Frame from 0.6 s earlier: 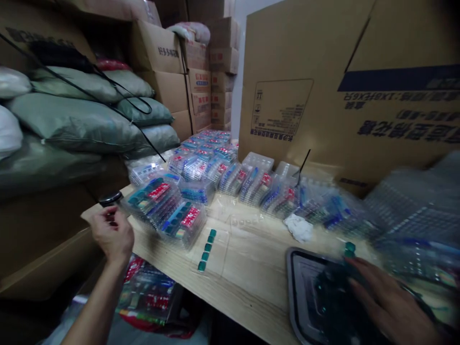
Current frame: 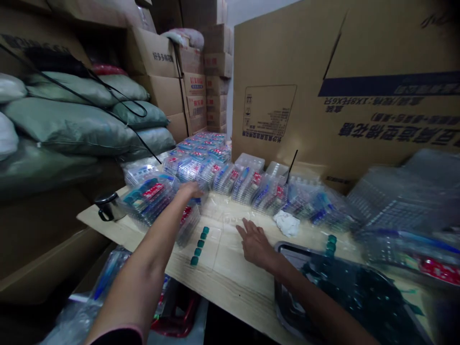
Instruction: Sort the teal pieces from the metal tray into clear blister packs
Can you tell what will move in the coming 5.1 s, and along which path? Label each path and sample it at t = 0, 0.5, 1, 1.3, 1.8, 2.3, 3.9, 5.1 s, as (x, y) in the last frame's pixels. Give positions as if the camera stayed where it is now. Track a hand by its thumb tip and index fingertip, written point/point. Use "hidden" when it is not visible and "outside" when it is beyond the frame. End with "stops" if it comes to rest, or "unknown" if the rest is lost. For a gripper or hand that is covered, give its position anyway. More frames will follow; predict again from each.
empty clear blister tray: (234, 228) (230, 230) (239, 279) (247, 282) (240, 285) (263, 291) (267, 265) (267, 265)
stack of blister packs with blue pens: (193, 196) (206, 201) (226, 207) (237, 215) (236, 219) (238, 218) (250, 217) (244, 230)
left hand: (207, 192)/(200, 189) (218, 201)/(212, 192) (244, 215)/(236, 201) (261, 227)/(249, 209) (220, 200)/(215, 197) (251, 344)/(254, 295) (258, 221)/(259, 214) (236, 215)/(226, 204)
right hand: (247, 245)/(238, 227) (227, 233)/(226, 222) (236, 252)/(237, 242) (251, 261)/(254, 256) (256, 277)/(253, 264) (275, 288)/(264, 270) (330, 283)/(311, 252) (348, 262)/(364, 251)

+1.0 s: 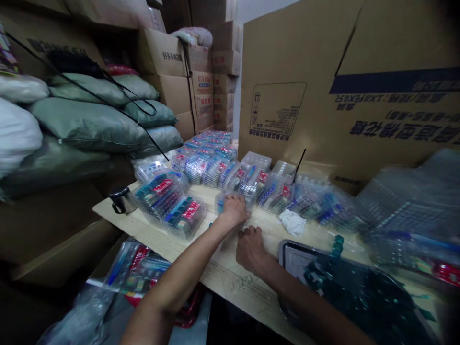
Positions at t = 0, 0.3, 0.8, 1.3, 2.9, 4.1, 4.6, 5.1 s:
empty clear blister tray: (243, 273) (251, 277) (244, 279) (266, 286) (271, 260) stops
stack of blister packs with blue pens: (231, 204) (242, 212) (241, 216) (244, 214) (255, 214) (249, 225) (247, 226) (262, 229)
clear blister tray with teal pieces: (337, 247) (337, 247) (337, 247) (337, 247) (337, 247) (336, 246) (327, 240) (325, 239)
clear plastic blister lid: hidden hidden hidden hidden hidden (246, 216) (243, 214) (262, 219)
left hand: (250, 212)/(241, 198) (266, 224)/(255, 206) (226, 196)/(220, 193) (253, 334)/(257, 288) (263, 218)/(264, 211) (241, 211)/(231, 200) (239, 212)/(232, 202) (264, 213)/(252, 202)
right hand: (240, 247)/(241, 238) (255, 256)/(258, 252) (260, 272)/(257, 259) (278, 283)/(268, 266) (335, 281)/(316, 250) (354, 262)/(372, 252) (338, 248)/(356, 238) (345, 237)/(343, 234)

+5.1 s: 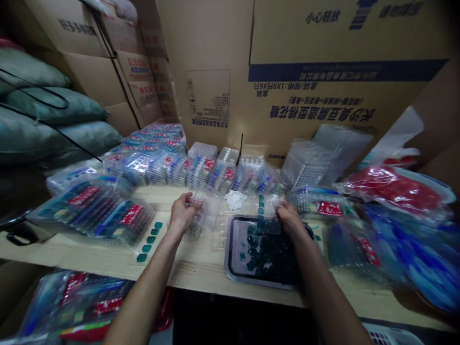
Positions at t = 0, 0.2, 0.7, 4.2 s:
clear plastic blister lid: (206, 208) (214, 210) (247, 203) (249, 207)
left hand: (205, 202)/(195, 194) (210, 203)/(201, 197) (238, 214)/(232, 216) (235, 207)/(232, 197)
right hand: (273, 205)/(273, 203) (278, 211)/(276, 208) (275, 218)/(276, 204) (283, 207)/(271, 197)

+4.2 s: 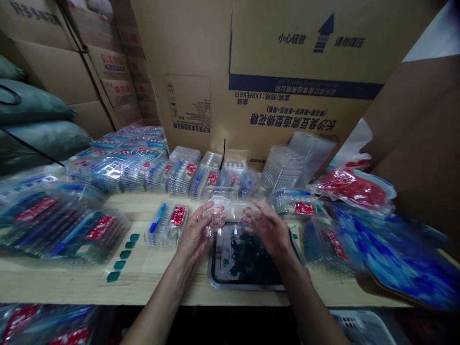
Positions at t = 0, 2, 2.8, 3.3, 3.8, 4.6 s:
clear blister tray with teal pieces: (249, 216) (249, 216) (249, 216) (251, 219) (213, 223) (159, 218)
clear plastic blister lid: (230, 213) (289, 157) hidden hidden hidden hidden
clear plastic blister sheet: (236, 217) (343, 235) (254, 223) (286, 217) hidden hidden
left hand: (215, 214)/(213, 203) (274, 153)/(275, 152) (221, 257)/(223, 253) (242, 227)/(238, 217) (204, 225)/(203, 218) (149, 225)/(147, 216)
right hand: (262, 211)/(251, 201) (357, 228)/(371, 215) (262, 211)/(262, 212) (287, 223)/(299, 211) (231, 229)/(230, 223) (183, 224)/(167, 216)

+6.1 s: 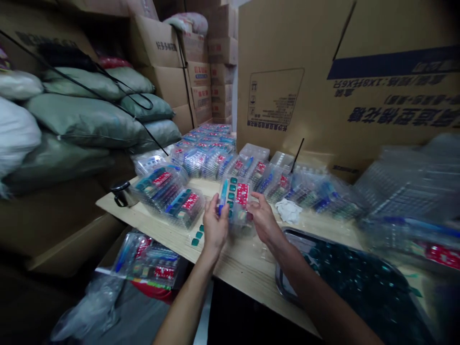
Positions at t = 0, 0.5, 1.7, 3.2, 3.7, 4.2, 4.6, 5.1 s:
empty clear blister tray: (263, 242) (263, 242) (263, 242) (263, 242) (263, 242) (268, 241) (272, 240) (272, 234)
clear blister tray with teal pieces: (232, 194) (179, 194) (179, 197) (179, 197) hidden hidden hidden hidden
clear blister tray with teal pieces: (199, 235) (199, 235) (200, 249) (235, 208) (192, 193) (180, 191) stops
blister pack with blue pen and red packet: (236, 195) (184, 197) (183, 200) (183, 200) hidden hidden hidden hidden
blister pack with blue pen and red packet: hidden (240, 211) (240, 211) (238, 208) (197, 195) (184, 193) stops
left hand: (224, 204)/(216, 193) (172, 200)/(169, 193) (187, 285)/(197, 277) (231, 206)/(228, 207) (183, 186)/(179, 178) (187, 211)/(185, 198) (244, 225)/(245, 218) (224, 224)/(227, 214)
right hand: (244, 206)/(247, 194) (240, 210)/(237, 202) (224, 284)/(204, 259) (249, 216)/(247, 214) (203, 197)/(203, 197) unknown

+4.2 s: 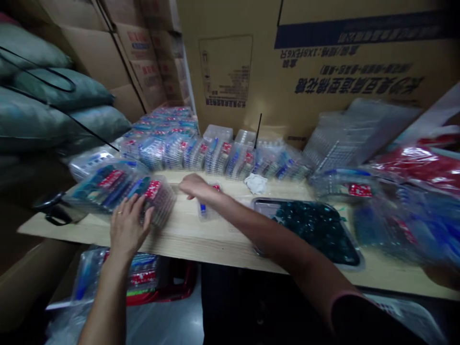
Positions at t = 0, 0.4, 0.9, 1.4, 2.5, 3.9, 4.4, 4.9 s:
empty clear blister tray: (244, 214) (250, 212) (252, 206) (276, 192) (284, 218) (294, 207) (287, 209) (290, 213)
left hand: (154, 210)/(149, 196) (218, 209)/(219, 201) (199, 212)/(200, 202) (246, 216)/(245, 212) (260, 226)/(250, 211) (259, 200)/(255, 197) (260, 203)/(262, 202) (261, 206)/(265, 209)

